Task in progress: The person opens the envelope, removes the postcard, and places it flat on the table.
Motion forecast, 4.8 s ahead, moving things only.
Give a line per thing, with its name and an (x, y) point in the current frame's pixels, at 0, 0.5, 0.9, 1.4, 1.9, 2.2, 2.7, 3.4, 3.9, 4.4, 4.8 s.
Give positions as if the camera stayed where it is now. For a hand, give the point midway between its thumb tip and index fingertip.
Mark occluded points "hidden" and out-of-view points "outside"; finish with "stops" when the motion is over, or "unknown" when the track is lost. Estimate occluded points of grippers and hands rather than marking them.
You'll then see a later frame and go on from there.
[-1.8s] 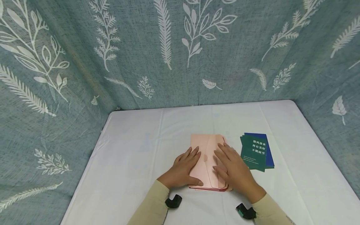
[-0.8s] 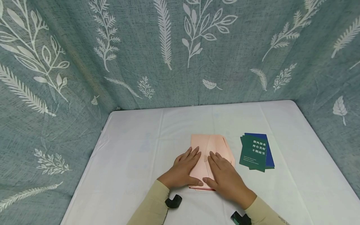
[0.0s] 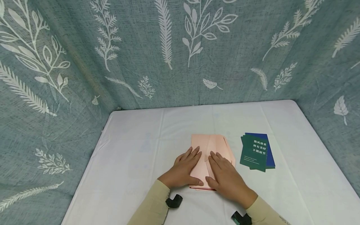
right hand: (200, 165) (201, 165) (201, 164) (203, 162) (204, 159) (206, 157) (209, 155) (214, 155) stops

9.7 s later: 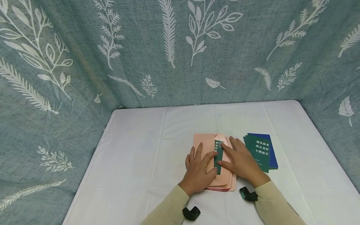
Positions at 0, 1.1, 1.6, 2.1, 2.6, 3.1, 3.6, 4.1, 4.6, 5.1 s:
green postcard with white text: (218, 157) (222, 154) (224, 153) (225, 151) (225, 152) (225, 151) (228, 150) (230, 149) (235, 147) (251, 145)
right hand: (212, 151) (220, 150) (223, 149) (227, 143) (232, 139) (224, 146) (226, 145) (234, 141) (239, 142) (254, 140)

